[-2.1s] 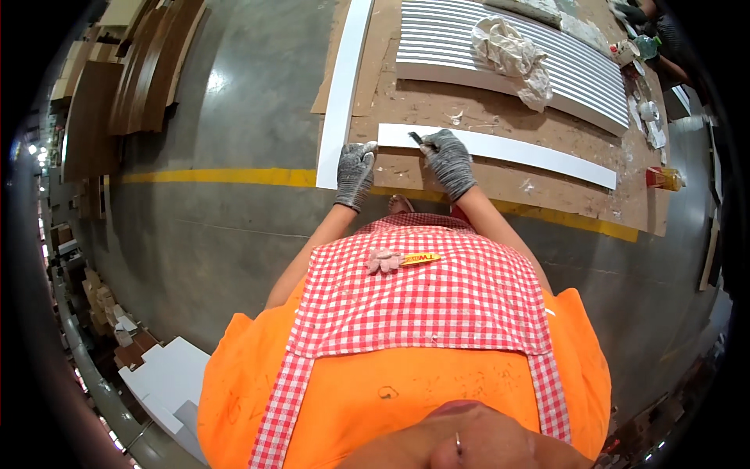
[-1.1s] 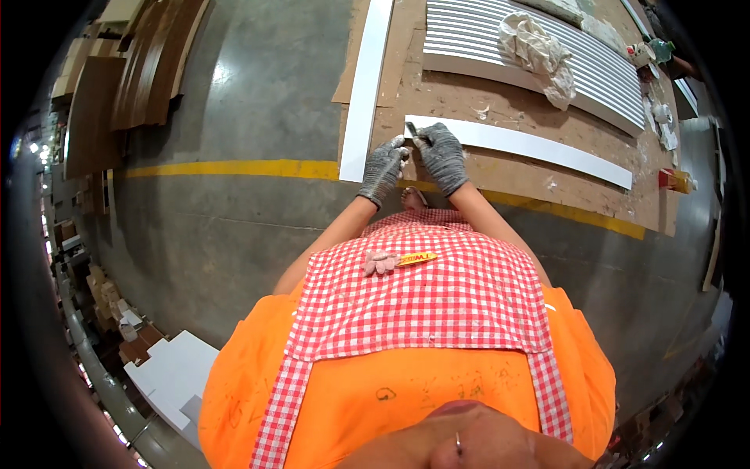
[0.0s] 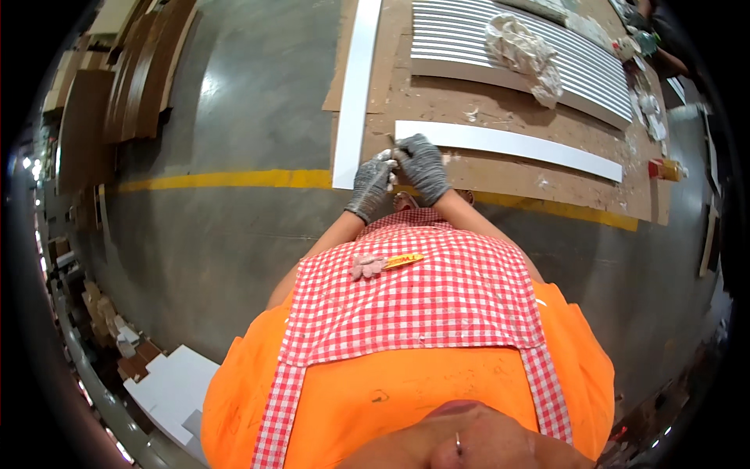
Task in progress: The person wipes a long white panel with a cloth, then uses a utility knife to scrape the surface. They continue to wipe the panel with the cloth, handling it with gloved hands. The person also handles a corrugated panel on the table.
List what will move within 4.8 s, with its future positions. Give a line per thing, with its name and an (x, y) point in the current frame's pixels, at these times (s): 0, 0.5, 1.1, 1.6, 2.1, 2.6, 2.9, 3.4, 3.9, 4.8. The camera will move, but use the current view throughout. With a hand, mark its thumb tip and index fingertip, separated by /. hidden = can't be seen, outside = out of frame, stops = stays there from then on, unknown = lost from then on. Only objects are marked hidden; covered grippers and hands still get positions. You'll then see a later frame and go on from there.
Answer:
utility knife blade: (394, 143) (459, 136) (503, 146) (488, 144) (496, 143) (459, 143) (447, 137) (563, 161) (563, 158) (535, 156)
left hand: (391, 162)/(396, 155) (414, 155)/(414, 126) (420, 115)/(418, 110) (417, 116)/(419, 111) (419, 116)/(419, 110) (419, 117)/(419, 111) (413, 113)/(415, 107) (416, 115)/(416, 111) stops
right hand: (398, 152)/(400, 146) (462, 148)/(457, 129) (507, 156)/(510, 151) (493, 156)/(495, 149) (496, 152)/(500, 147) (463, 153)/(466, 149) (454, 148)/(455, 137) (566, 171)/(569, 167) (567, 167)/(568, 161) (541, 166)/(542, 160)

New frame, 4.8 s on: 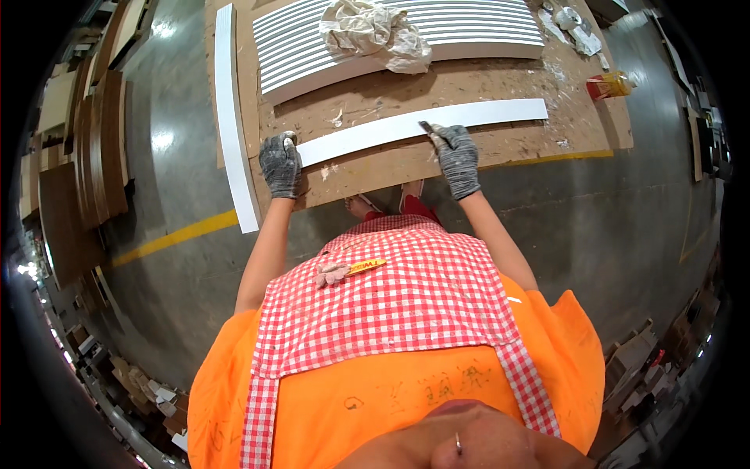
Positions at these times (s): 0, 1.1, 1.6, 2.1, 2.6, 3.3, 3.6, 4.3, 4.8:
utility knife blade: (428, 129) (503, 116) (496, 113) (488, 116) (407, 152) (521, 115) (542, 114) (369, 121) (274, 162)
left hand: (289, 141)/(292, 138) (289, 141)/(290, 138) (289, 141)/(291, 137) (290, 140)/(292, 137) (289, 141)/(291, 137) (289, 141)/(292, 138) (289, 141)/(291, 138) (276, 171)/(265, 160) (290, 172)/(263, 158)
right hand: (437, 138)/(438, 130) (507, 124)/(510, 117) (498, 123)/(500, 119) (488, 126)/(490, 120) (416, 159)/(414, 150) (521, 123)/(523, 118) (542, 121)/(546, 120) (377, 125)/(381, 124) (290, 169)/(283, 158)

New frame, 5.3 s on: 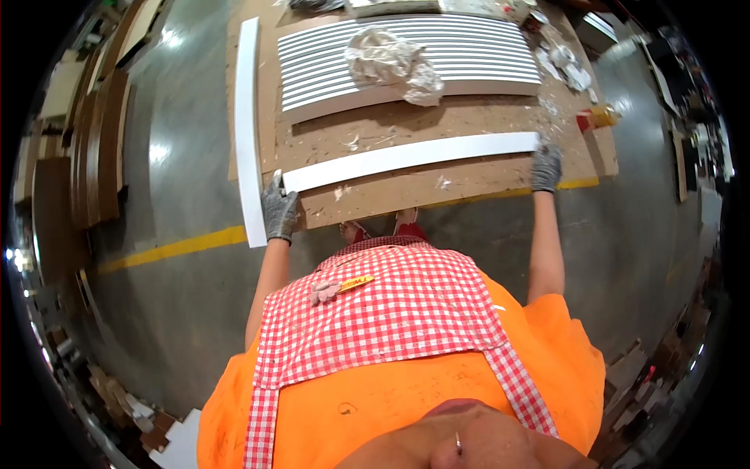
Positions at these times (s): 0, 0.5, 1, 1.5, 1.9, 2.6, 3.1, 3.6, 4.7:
utility knife blade: (541, 141) (550, 142) (551, 132) (492, 54) (498, 63) stops
crumpled white cloth: (393, 63) (393, 63) (393, 63) (393, 63) (373, 62) (328, 159) (432, 159) (471, 150) (471, 139)
left hand: (291, 193)/(278, 172) (284, 195)/(274, 176) (273, 179)/(276, 182) (280, 180)/(280, 182) (278, 187)/(277, 185) (287, 197)/(279, 189) (286, 191)/(278, 177) (292, 190)/(277, 169) (245, 186)/(265, 169)
right hand: (537, 140)/(538, 143) (549, 141)/(548, 147) (543, 129)/(547, 131) (491, 57)/(496, 56) (357, 65)/(369, 30) (293, 173)/(294, 161) (430, 162)/(433, 155) (468, 146)/(478, 132) (457, 140)/(472, 121)

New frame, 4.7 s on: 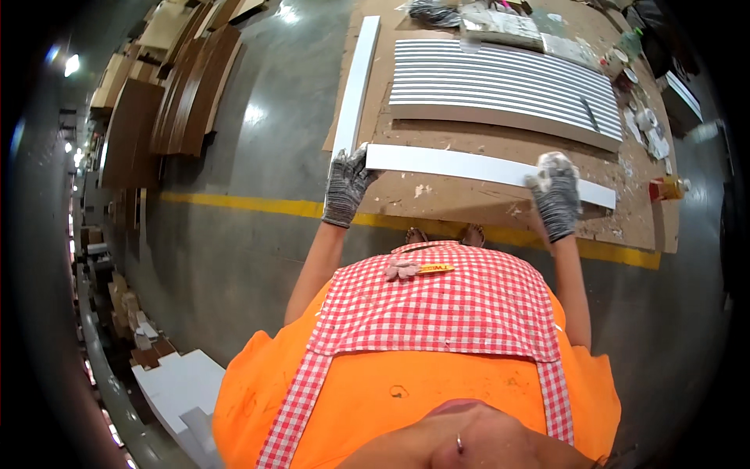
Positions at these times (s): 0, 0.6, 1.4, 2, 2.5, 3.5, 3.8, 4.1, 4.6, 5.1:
crumpled white cloth: (552, 178) (385, 181) (548, 201) (610, 230) (607, 228) (605, 218) (436, 146) (418, 166) (386, 170) (563, 213)
left hand: (341, 154)/(363, 146) (347, 161)/(366, 151) (362, 157)/(366, 147) (364, 141)/(368, 130) (343, 131)/(370, 136) (336, 146)/(364, 140) (341, 145)/(372, 142) (347, 152)/(371, 147) (370, 168)/(382, 155) (381, 164)/(390, 168)
right hand: (539, 176)/(557, 162) (384, 198)/(377, 187) (556, 185)/(563, 173) (622, 213)/(621, 207) (615, 204)/(614, 201) (608, 193)/(605, 185) (425, 132)/(421, 117) (402, 174)/(402, 164) (386, 177)/(386, 166) (564, 191)/(571, 177)

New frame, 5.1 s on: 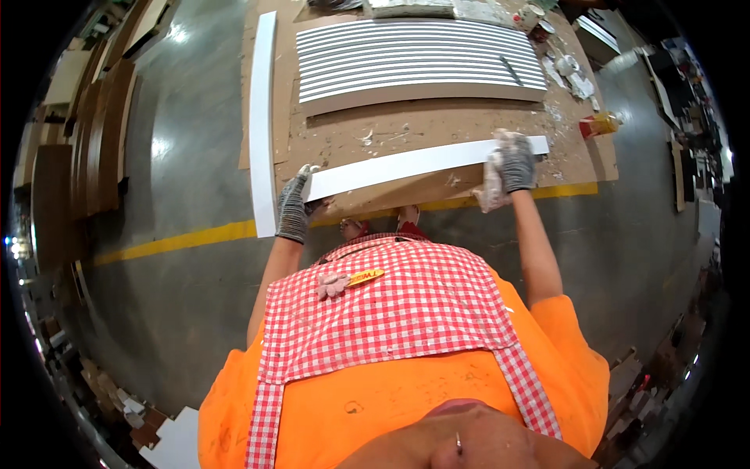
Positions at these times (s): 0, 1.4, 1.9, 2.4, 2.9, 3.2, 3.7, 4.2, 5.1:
crumpled white cloth: (498, 170) (525, 158) (451, 167) (334, 169) (364, 180) (326, 187) (423, 187) (473, 173) (546, 165)
left hand: (304, 169)/(313, 170) (293, 172)/(305, 178) (287, 168)/(312, 173) (275, 168)/(312, 167) (272, 169)/(318, 166) (272, 169)/(315, 166) (307, 168)/(315, 169) (298, 166)/(309, 173) (296, 167)/(307, 174)
right hand: (497, 150)/(501, 135) (525, 136)/(528, 132) (443, 152)/(445, 144) (324, 167)/(327, 162) (346, 179)/(344, 163) (307, 194)/(304, 188) (394, 173)/(403, 166) (476, 145)/(478, 142) (548, 138)/(554, 140)

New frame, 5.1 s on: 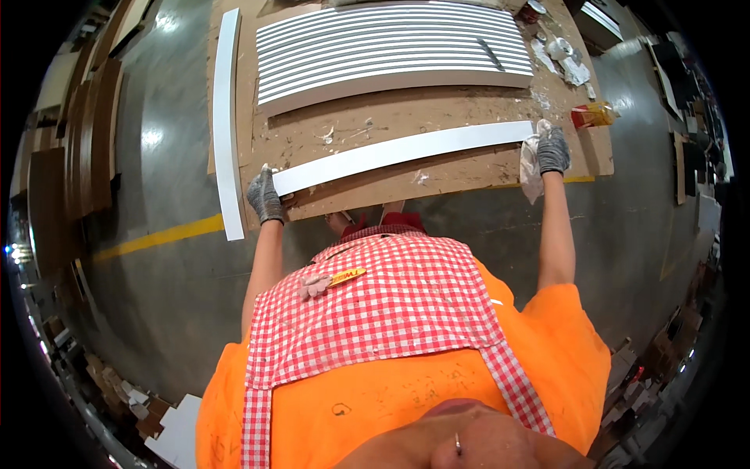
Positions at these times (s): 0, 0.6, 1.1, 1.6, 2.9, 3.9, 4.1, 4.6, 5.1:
long white panel: (405, 148) (404, 148) (391, 157) (404, 156) (403, 153) (409, 157) (408, 159) (408, 159) (400, 168)
crumpled white cloth: (533, 158) (454, 154) (421, 184) (313, 166) (543, 162) (372, 158) (421, 163) (511, 204) (464, 191)
left hand: (265, 166)/(277, 171) (266, 166)/(278, 170) (286, 200)/(273, 168) (283, 194)/(277, 182) (253, 179)/(259, 158) (263, 167)/(273, 166) (257, 169)/(270, 166) (246, 172)/(268, 168) (251, 187)/(268, 179)
right hand: (536, 129)/(543, 132) (438, 141)/(438, 134) (416, 181)/(411, 171) (321, 185)/(314, 171) (568, 142)/(567, 141) (374, 181)/(372, 161) (424, 169)/(425, 154) (519, 175)/(510, 178) (481, 147)/(464, 161)

